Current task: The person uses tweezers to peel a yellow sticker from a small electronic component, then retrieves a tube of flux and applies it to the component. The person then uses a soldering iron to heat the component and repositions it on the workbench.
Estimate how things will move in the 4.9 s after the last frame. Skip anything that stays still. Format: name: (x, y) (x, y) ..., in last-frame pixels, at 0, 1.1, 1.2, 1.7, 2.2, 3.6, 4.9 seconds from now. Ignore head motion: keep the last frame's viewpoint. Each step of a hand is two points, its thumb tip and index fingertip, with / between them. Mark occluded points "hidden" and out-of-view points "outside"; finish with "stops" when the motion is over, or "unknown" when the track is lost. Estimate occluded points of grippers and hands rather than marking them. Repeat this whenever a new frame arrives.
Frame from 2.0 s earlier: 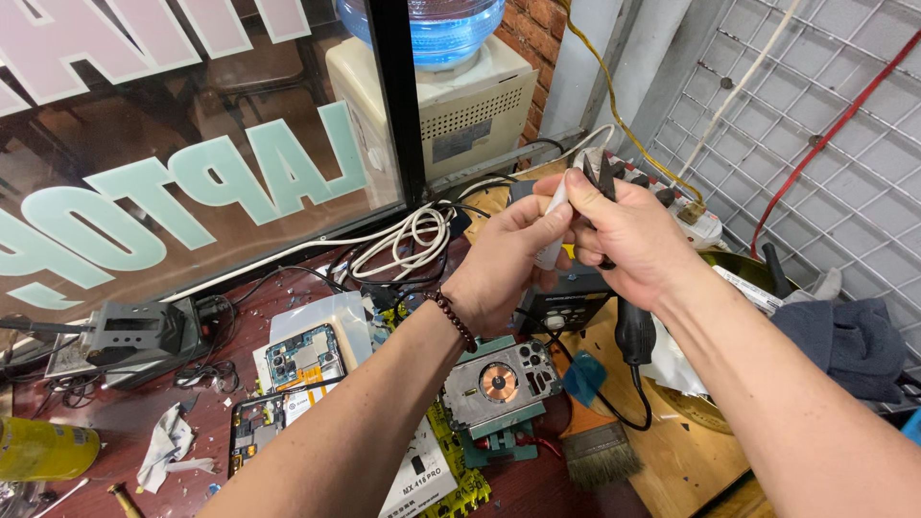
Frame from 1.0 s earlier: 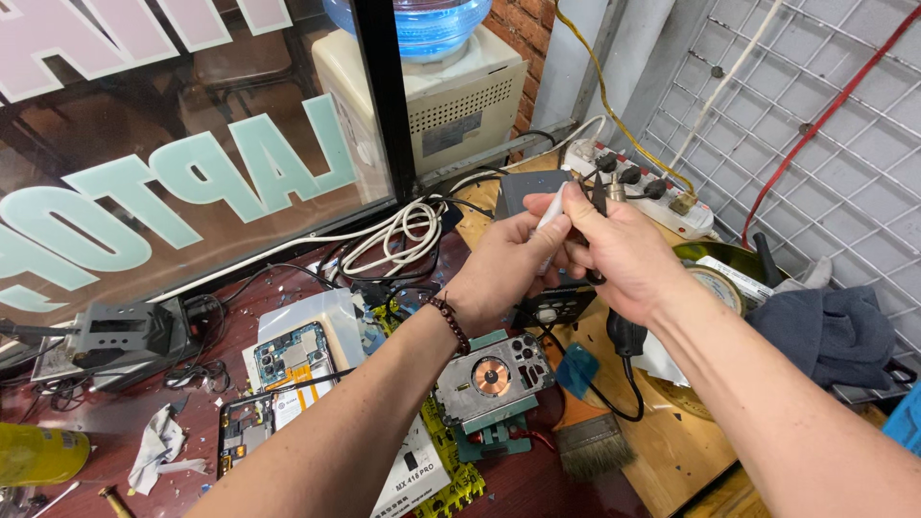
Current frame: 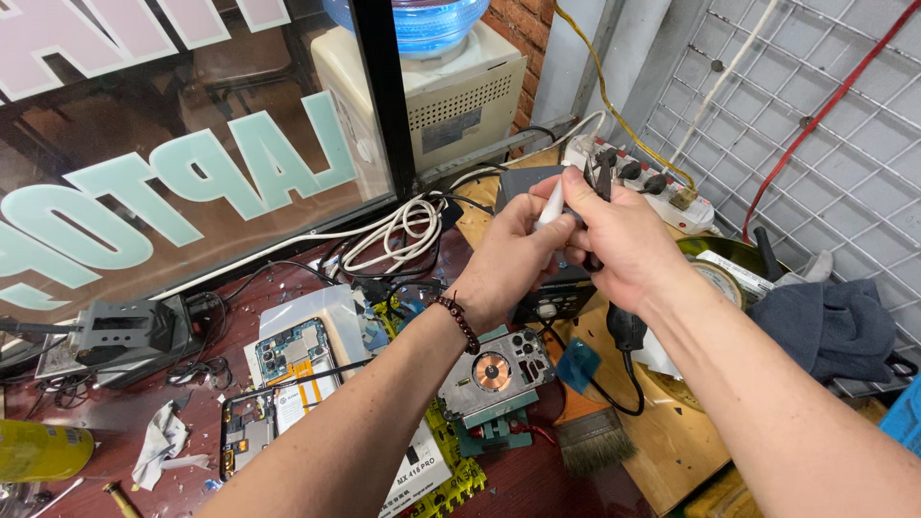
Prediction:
small white glue bottle: (547, 227) (549, 235) (546, 217) (546, 224) (550, 215) (550, 226) (566, 247)
white pointed bottle cap: (557, 196) (558, 192) (558, 188) (559, 187) (561, 190) (566, 197) (585, 195)
black thread snips: (599, 194) (599, 188) (596, 188) (598, 184) (598, 184) (601, 196) (631, 190)
left hand: (567, 219)/(564, 224) (563, 204)/(570, 233) (565, 203)/(573, 216) (568, 211)/(578, 212) (574, 203)/(579, 181) (574, 220)/(578, 198) (579, 211)/(600, 234)
right hand: (570, 170)/(541, 194) (568, 170)/(540, 194) (570, 168)/(534, 194) (567, 159)/(533, 197) (572, 164)/(545, 190) (580, 164)/(551, 197) (596, 170)/(570, 193)

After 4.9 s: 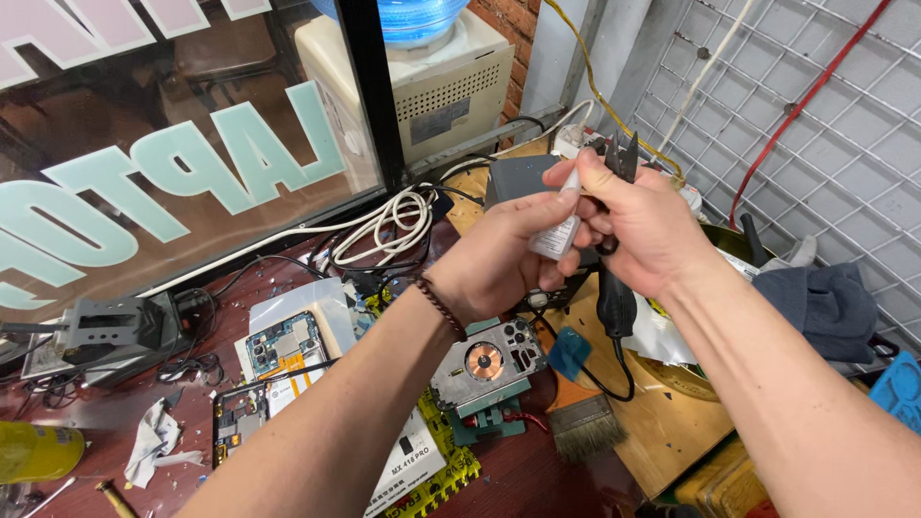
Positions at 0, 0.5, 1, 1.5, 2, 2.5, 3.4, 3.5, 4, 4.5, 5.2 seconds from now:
small white glue bottle: (554, 233) (561, 198) (569, 202) (558, 198) (570, 198) (559, 205) (578, 203) (577, 191) (570, 204) (557, 200) (564, 198)
white pointed bottle cap: (573, 181) (576, 173) (582, 177) (580, 170) (583, 173) (570, 181) (593, 178) (590, 171) (587, 167) (567, 178) (579, 176)
left hand: (567, 197)/(588, 220) (581, 191)/(568, 195) (591, 189)/(579, 203) (587, 192)/(584, 206) (594, 189)/(581, 159) (579, 196)/(575, 227) (596, 200)/(584, 186) (590, 187)/(596, 179) (590, 188)/(590, 212) (579, 191)/(564, 167) (593, 193)/(589, 169)
right hand: (583, 156)/(558, 180) (597, 145)/(561, 166) (600, 133)/(573, 166) (602, 143)/(555, 168) (602, 132)/(572, 165) (588, 156)/(543, 183) (613, 143)/(578, 174) (615, 141)/(573, 165) (607, 140)/(560, 168) (583, 145)/(552, 175) (596, 140)/(567, 167)

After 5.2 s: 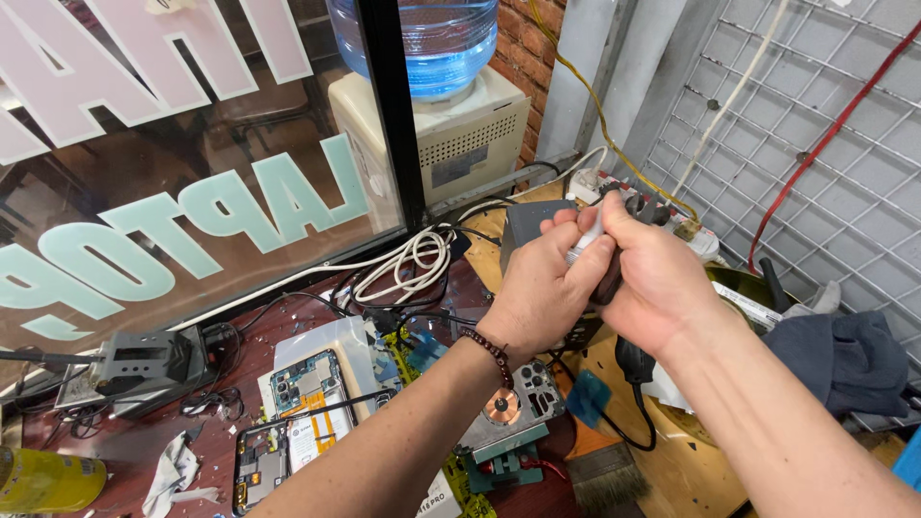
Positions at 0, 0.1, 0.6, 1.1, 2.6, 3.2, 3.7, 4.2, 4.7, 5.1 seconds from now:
small white glue bottle: (581, 248) (579, 248) (565, 271) (560, 271) (567, 238) (574, 246) (557, 256) (578, 251) (581, 251) (580, 269)
white pointed bottle cap: (596, 226) (599, 222) (581, 224) (573, 224) (580, 218) (581, 230) (572, 233) (586, 237) (596, 226) (596, 247)
black thread snips: (633, 216) (642, 210) (627, 223) (617, 223) (620, 220) (619, 214) (614, 228) (625, 225) (640, 221) (639, 240)
left hand: (610, 243)/(605, 220) (606, 243)/(609, 233) (590, 244)/(595, 263) (580, 233)/(582, 259) (584, 231)/(587, 259) (590, 249)/(574, 221) (580, 253)/(579, 263) (595, 252)/(575, 239) (606, 253)/(605, 252) (612, 277)/(598, 275)
right hand: (612, 193)/(584, 217) (617, 186)/(573, 209) (594, 202)/(562, 221) (589, 206)/(554, 226) (593, 195)/(555, 220) (593, 197)/(569, 227) (586, 214)/(556, 236) (599, 205)/(572, 235) (617, 199)/(583, 226) (613, 215)/(585, 239)

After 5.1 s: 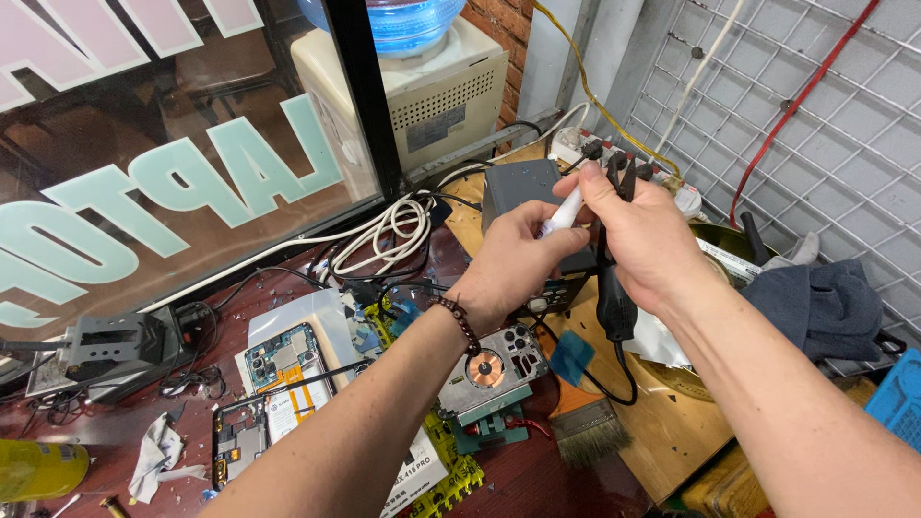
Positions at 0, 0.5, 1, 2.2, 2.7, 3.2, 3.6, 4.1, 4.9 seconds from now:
small white glue bottle: (557, 224) (553, 218) (562, 220) (568, 188) (563, 209) (554, 201) (570, 198) (576, 175) (569, 211)
white pointed bottle cap: (573, 200) (568, 197) (573, 203) (582, 162) (574, 188) (576, 175) (585, 175) (585, 154) (578, 195)
black thread snips: (616, 191) (604, 187) (606, 178) (620, 171) (610, 173) (624, 177) (622, 172) (634, 159) (608, 199)
left hand: (589, 231)/(576, 230) (579, 209)/(569, 188) (586, 219)/(571, 197) (588, 186)/(574, 187) (583, 209)/(564, 196) (583, 190)/(585, 196) (601, 186)/(594, 188) (572, 180)/(587, 203) (587, 213)/(574, 202)
right hand: (589, 166)/(561, 192) (587, 164)/(553, 193) (588, 157)/(570, 191) (601, 138)/(551, 165) (588, 152)/(561, 181) (600, 147)/(557, 173) (606, 140)/(578, 175) (603, 131)/(564, 156) (590, 159)/(569, 190)

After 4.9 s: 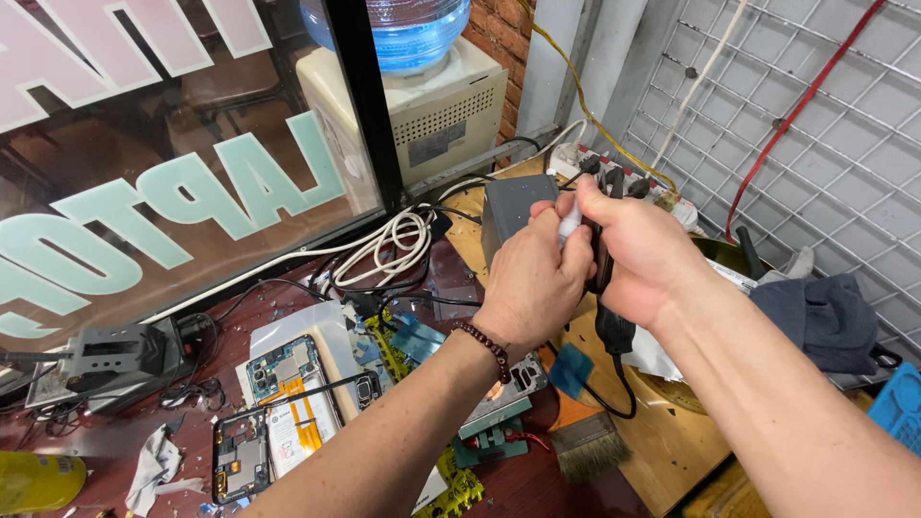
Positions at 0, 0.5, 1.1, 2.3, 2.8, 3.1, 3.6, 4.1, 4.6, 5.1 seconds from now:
small white glue bottle: (567, 227) (573, 241) (576, 223) (520, 244) (515, 246) (518, 249) (520, 251) (521, 251) (522, 253) (519, 244)
white pointed bottle cap: (576, 211) (592, 191) (588, 203) (600, 235) (576, 238) (564, 240) stops
black thread snips: (604, 216) (628, 202) (612, 225) (630, 272) (615, 241) (601, 237) stops
left hand: (584, 230)/(571, 218) (591, 211)/(595, 241) (595, 229)/(576, 215) (536, 260)/(528, 233) (505, 255)/(519, 238) (505, 253)/(521, 241) (504, 255)/(523, 243) (506, 259)/(523, 245) (502, 263)/(523, 249) (503, 246)/(523, 235)
right hand: (586, 177)/(566, 207) (606, 161)/(560, 193) (607, 169)/(582, 200) (621, 224)/(601, 238) (593, 229)/(580, 239) (580, 229)/(567, 244) stops

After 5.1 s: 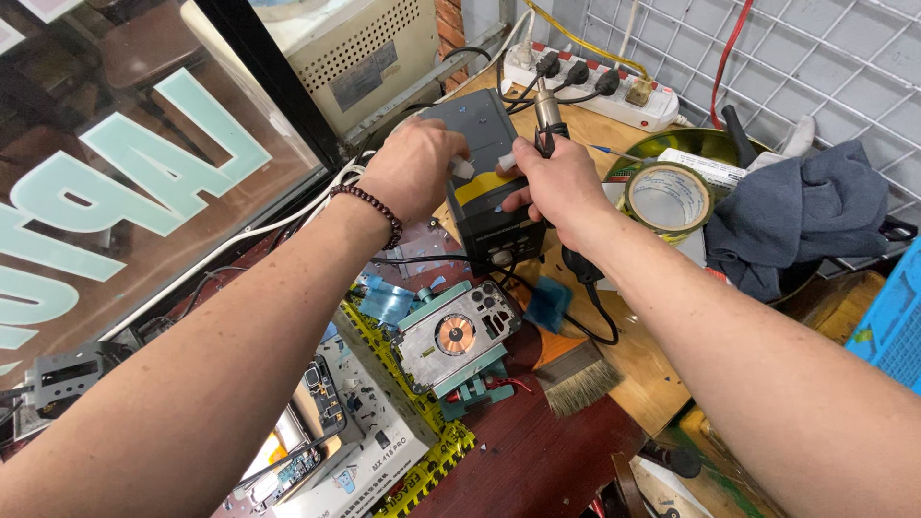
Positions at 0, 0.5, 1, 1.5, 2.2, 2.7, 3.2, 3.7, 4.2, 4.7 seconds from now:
small white glue bottle: (460, 168) (465, 172) (447, 147) (440, 144) (378, 158) (360, 142) (367, 150) (373, 146) (393, 139) (387, 130)
white pointed bottle cap: (507, 161) (506, 161) (505, 156) (489, 104) (417, 101) (425, 93) (428, 108) (430, 107) (440, 95) (432, 92)
black thread snips: (545, 147) (544, 145) (548, 144) (556, 91) (497, 60) (507, 67) (504, 80) (513, 63) (524, 40) (512, 34)
left hand: (443, 174)/(463, 158) (445, 182)/(470, 166) (456, 162)/(451, 142) (451, 147)/(458, 129) (376, 137)/(406, 134) (381, 127)/(409, 132) (390, 136)/(409, 142) (403, 127)/(408, 138) (447, 115)/(421, 113) (433, 111)/(411, 112)
right hand: (519, 141)/(513, 160) (518, 140)/(514, 157) (517, 140)/(512, 158) (510, 89)/(499, 97) (428, 70)/(417, 84) (447, 64)/(428, 83) (451, 84)/(432, 100) (444, 79)/(431, 92) (455, 51)/(464, 84) (432, 55)/(442, 82)

